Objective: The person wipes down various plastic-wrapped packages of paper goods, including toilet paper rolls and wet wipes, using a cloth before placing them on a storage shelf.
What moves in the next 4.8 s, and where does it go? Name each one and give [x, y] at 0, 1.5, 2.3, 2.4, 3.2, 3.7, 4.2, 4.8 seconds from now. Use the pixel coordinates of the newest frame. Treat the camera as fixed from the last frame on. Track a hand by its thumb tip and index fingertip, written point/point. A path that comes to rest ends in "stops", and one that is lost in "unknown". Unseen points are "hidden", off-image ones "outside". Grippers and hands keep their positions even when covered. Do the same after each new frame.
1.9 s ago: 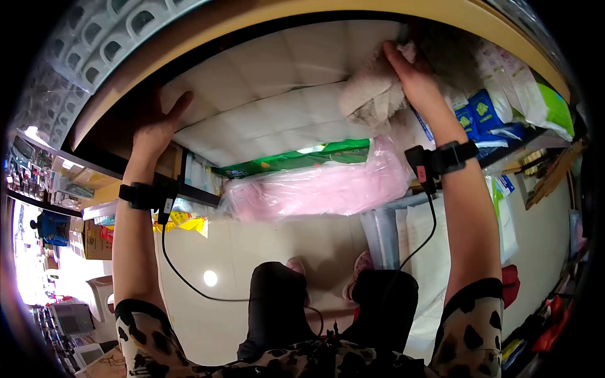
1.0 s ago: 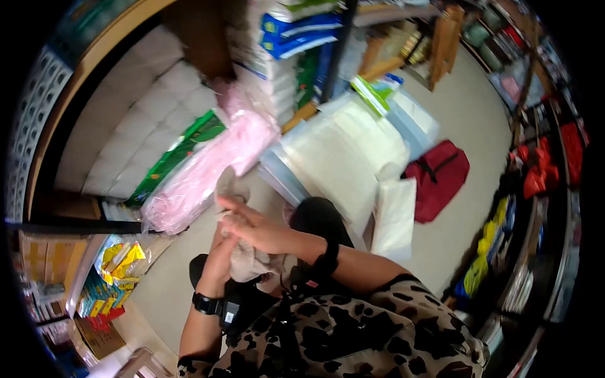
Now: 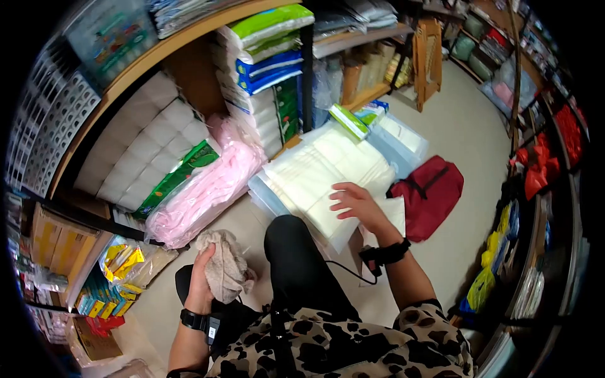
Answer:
beige cleaning cloth: [227, 265] [183, 265] [184, 267] [183, 266] [180, 269] [173, 284] [211, 270] [225, 230]
green, white and blue ElderJoy pack: [265, 24] [261, 26] [253, 40] [254, 42] [243, 101] [237, 262] [223, 262] [234, 265]
left hand: [210, 245]/[223, 241] [164, 254]/[177, 246] [167, 256]/[179, 250] [167, 256]/[179, 249] [164, 259]/[172, 253] [160, 279]/[161, 268] [196, 275]/[189, 258] [219, 291]/[197, 275]
right hand: [340, 194]/[334, 189] [256, 44]/[250, 18] [273, 29]/[283, 29] [279, 23]/[283, 30] [302, 103]/[293, 97] [259, 237]/[262, 231] [211, 270]/[201, 245] [249, 249]/[237, 241]

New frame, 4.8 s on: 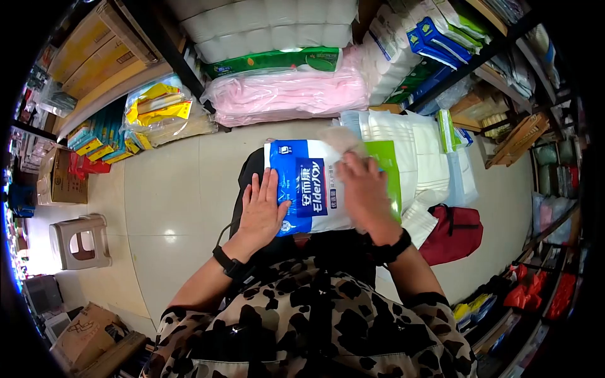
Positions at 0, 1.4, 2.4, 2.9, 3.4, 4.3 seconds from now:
beige cleaning cloth: [344, 146] [335, 214] [270, 162] [247, 158] [311, 155] [352, 182]
green, white and blue ElderJoy pack: [326, 186] [279, 155] [286, 172] [283, 168] [275, 180] [292, 146]
left hand: [287, 203]/[271, 171] [244, 173]/[215, 155] [246, 185]/[233, 168] [253, 209]/[245, 179] [238, 204]/[238, 177] [246, 170]/[249, 161]
right hand: [358, 181]/[348, 165] [345, 149]/[322, 142] [264, 200]/[264, 155] [253, 192]/[242, 162] [309, 162]/[312, 148] [349, 136]/[336, 126]

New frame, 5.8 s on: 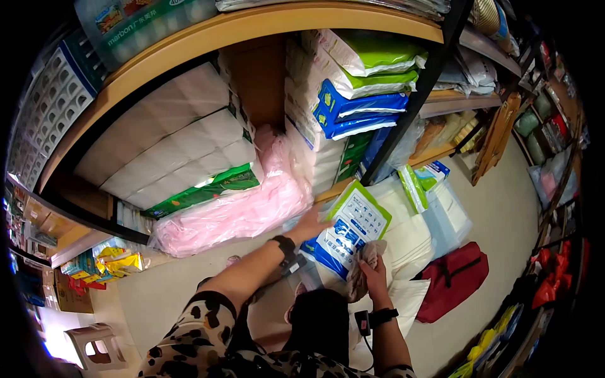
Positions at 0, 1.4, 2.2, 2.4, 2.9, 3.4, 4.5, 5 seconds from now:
beige cleaning cloth: [366, 266] [396, 250] [400, 305] [404, 310] [387, 321] [391, 332] [446, 299] [402, 277]
green, white and blue ElderJoy pack: [347, 229] hidden [343, 223] [343, 223] [354, 237] [363, 245] stops
stack of green, white and blue packs: [364, 85] [333, 175] [407, 237] [407, 244] [407, 249] [416, 262] [411, 254] [406, 234]
pile of white and blue wrapped pads: [397, 232] [397, 232] [397, 232] [397, 232] [397, 232] [397, 232] [321, 237] [327, 245]
left hand: [335, 222]/[320, 203] [285, 220]/[289, 205] [374, 244]/[370, 235] [374, 247]/[368, 234] [349, 244]/[337, 223] [354, 249]/[346, 228] [290, 220]/[282, 221] [304, 247]/[301, 239]
right hand: [363, 261]/[367, 250] [394, 207]/[402, 191] [428, 282]/[417, 279] [429, 289]/[416, 288] [416, 308]/[399, 312] [422, 322]/[406, 320] [466, 291]/[471, 286] [405, 264]/[410, 252]

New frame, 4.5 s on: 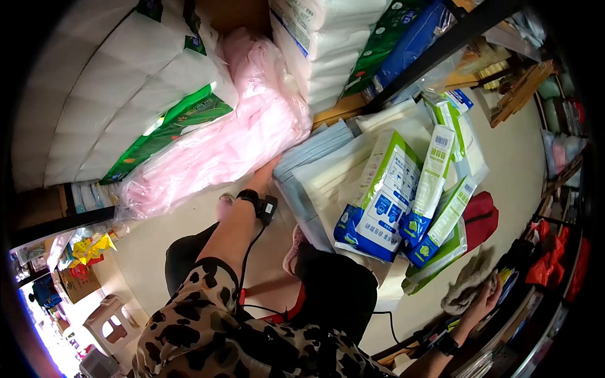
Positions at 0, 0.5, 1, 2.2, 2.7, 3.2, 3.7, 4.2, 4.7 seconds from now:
beige cleaning cloth: [468, 282] [425, 244] [420, 268] [255, 233] [198, 196] [209, 204] [228, 211] [230, 213] [232, 231]
stack of green, white and blue packs: [438, 213] [435, 185] [446, 212] [413, 279] stops
green-fronted toilet roll pack: [321, 43] [321, 43] [321, 43] [321, 43] [295, 33] [326, 81] [335, 108] [341, 94] [480, 243]
pile of white and blue wrapped pads: [323, 180] [329, 181] [344, 202] stops
left hand: [280, 154]/[270, 152] [301, 184]/[297, 171] [315, 218]/[322, 200] [234, 205]/[262, 204] [178, 174]/[204, 173] [190, 178]/[214, 180] [210, 183]/[233, 184] [219, 188]/[241, 192] [224, 208]/[244, 206]
right hand: [491, 282]/[496, 274] [431, 227]/[439, 213] [434, 247]/[442, 235] [344, 23]/outside [297, 43]/[334, 5] [340, 106]/[405, 46] [335, 146]/[406, 89] [373, 103]/[427, 50] unknown

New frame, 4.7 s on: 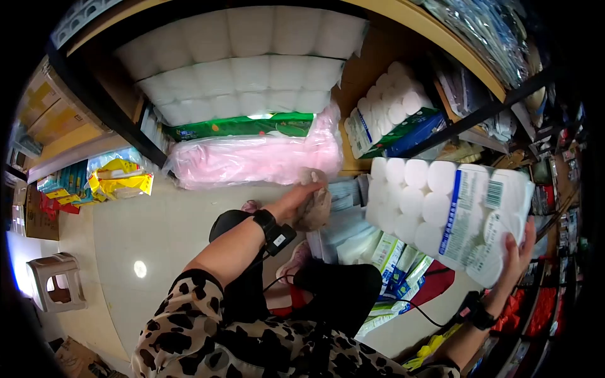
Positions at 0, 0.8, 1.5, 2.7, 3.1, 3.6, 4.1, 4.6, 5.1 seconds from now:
beige cleaning cloth: [313, 201] [374, 302] [346, 279] [406, 304] [412, 307] [427, 316] [401, 277] [426, 286] [383, 324]
green-fronted toilet roll pack: [446, 213] [381, 273] [391, 252] [374, 243] [384, 251] [359, 228] [350, 240] [339, 244] [294, 244]
left hand: [321, 183]/[325, 189] [401, 287]/[400, 272] [367, 266]/[353, 252] [411, 272]/[372, 245] [416, 269]/[380, 240] [400, 269]/[374, 230] [360, 273]/[347, 246] [327, 263]/[320, 228] [196, 258]/[204, 233]
right hand: [512, 235]/[531, 219] [380, 307]/[406, 284] [383, 274]/[389, 253] [432, 293]/[421, 288] [427, 301]/[419, 290] [445, 315]/[446, 299] [404, 286]/[405, 277] [415, 302]/[417, 302] [380, 345]/[386, 335]

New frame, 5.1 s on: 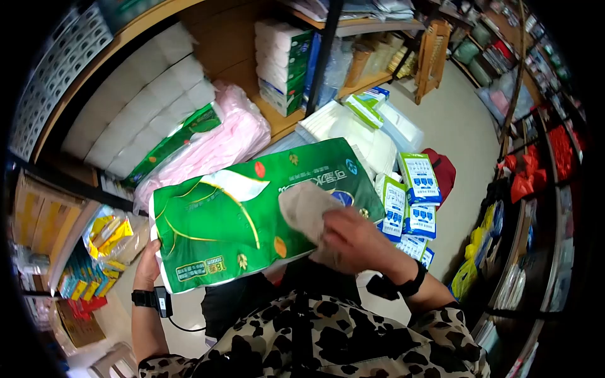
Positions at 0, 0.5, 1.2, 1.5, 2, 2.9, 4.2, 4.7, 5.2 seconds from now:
beige cleaning cloth: [310, 213] [301, 153] [375, 187] [372, 255] [351, 251] [306, 236] [339, 186] hidden hidden
green-fronted toilet roll pack: [265, 213] [255, 220] [259, 214] [251, 221] [244, 210] [226, 190] [215, 192] [206, 202] [205, 202]
left hand: [156, 241]/[163, 226] [162, 243]/[167, 223] [172, 240]/[166, 225] [166, 240]/[164, 226] [159, 258]/[163, 247] [152, 259]/[158, 250] [144, 251]/[145, 243] [136, 251]/[148, 244] [138, 243]/[144, 230]
right hand: [328, 239]/[321, 223] [317, 178]/[305, 162] [370, 169]/[356, 172] [372, 202]/[357, 203] [337, 226]/[322, 225] [299, 218]/[289, 211] [310, 137]/[296, 145] [319, 154]/[306, 164] [338, 164]/[330, 168]

